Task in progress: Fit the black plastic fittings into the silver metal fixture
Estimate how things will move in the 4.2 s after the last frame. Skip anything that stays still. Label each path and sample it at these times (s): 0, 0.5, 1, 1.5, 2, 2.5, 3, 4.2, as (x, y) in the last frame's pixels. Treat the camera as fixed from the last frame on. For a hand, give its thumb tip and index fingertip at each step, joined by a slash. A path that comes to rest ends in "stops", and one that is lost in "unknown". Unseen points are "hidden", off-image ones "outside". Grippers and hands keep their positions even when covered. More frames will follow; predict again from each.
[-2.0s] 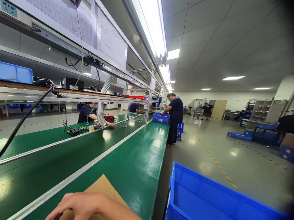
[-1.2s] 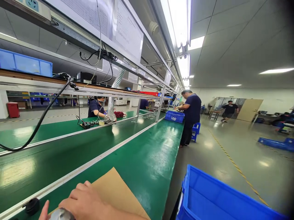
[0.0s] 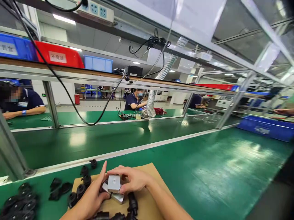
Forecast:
square silver press block: (114, 183) (114, 186) (112, 179) (128, 172) (126, 173) (125, 174) (128, 172) hidden
slotted silver metal fixture: (115, 194) (104, 190) (102, 189) (105, 190) (105, 190) (107, 189) (111, 186) (111, 188)
black plastic fitting: hidden hidden hidden (112, 190) (116, 203) stops
black plastic fitting: (94, 164) (94, 164) (94, 164) (94, 164) (94, 164) (111, 162) (115, 177) (113, 178)
left hand: (106, 196)/(104, 163) (107, 200)/(105, 163) (109, 192)/(101, 164) (105, 194)/(114, 182) outside/(124, 191) (104, 193)/(108, 174) (105, 190)/(106, 170) (107, 184)/(106, 169)
right hand: (120, 200)/(107, 173) (117, 202)/(109, 180) (113, 188)/(109, 167) (128, 176)/(124, 166) (99, 166)/(98, 161) (115, 157)/(114, 156) (121, 170)/(114, 173) (115, 183)/(110, 172)

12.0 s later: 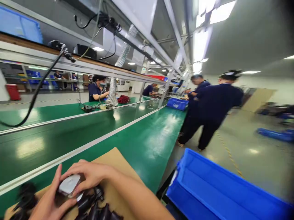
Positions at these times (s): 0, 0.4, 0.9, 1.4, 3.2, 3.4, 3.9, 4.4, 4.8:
square silver press block: (70, 185) (62, 183) (63, 195) (62, 194) (86, 172) stops
slotted silver metal fixture: (77, 196) (55, 196) (69, 202) (61, 200) (63, 195) (63, 195) (63, 195) (75, 204) (76, 209)
black plastic fitting: hidden (20, 200) (20, 200) (20, 200) (20, 200) (20, 200) (20, 200) (20, 200) (45, 186)
pile of black plastic fittings: (96, 208) (96, 208) (96, 208) (96, 208) (119, 179) (125, 165) (127, 156) (122, 160) (122, 160)
left hand: (73, 194)/(60, 167) (66, 196)/(47, 172) (72, 206)/(51, 172) (72, 199)/(55, 174) (127, 201)/(117, 168) (131, 185)/(119, 153) (79, 207)/(84, 184) outside/(74, 193) outside/(71, 194)
right hand: (71, 197)/(61, 182) (60, 199)/(63, 179) (66, 203)/(58, 198) (68, 200)/(52, 193) (129, 196)/(123, 170) (128, 172)/(127, 156) (105, 166)/(99, 156) (56, 180)/(47, 180) (48, 178)/(43, 181)

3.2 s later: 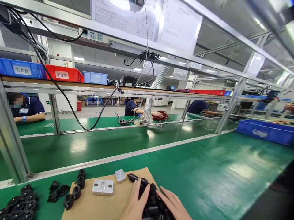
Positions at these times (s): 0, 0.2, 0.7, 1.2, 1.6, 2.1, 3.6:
slotted silver metal fixture: (103, 187) (103, 187) (103, 187) (110, 199) (110, 204) (109, 197) (110, 203)
black plastic fitting: (82, 174) (82, 174) (82, 174) (82, 174) (94, 172) (112, 182) (110, 198)
pile of black plastic fittings: (151, 200) (158, 188) (161, 177) (155, 180) stops
left hand: outside/(149, 187) (165, 214)/(152, 170) (111, 206)/(117, 186) (101, 213)/(110, 189) (101, 218)/(108, 189) (102, 206)/(103, 184) (103, 211)/(105, 181)
right hand: outside/(156, 192) (162, 198)/(162, 179) (137, 178)/(132, 166) (100, 172)/(95, 169) (96, 168)/(93, 168) (112, 174)/(114, 179) (126, 186)/(113, 175)

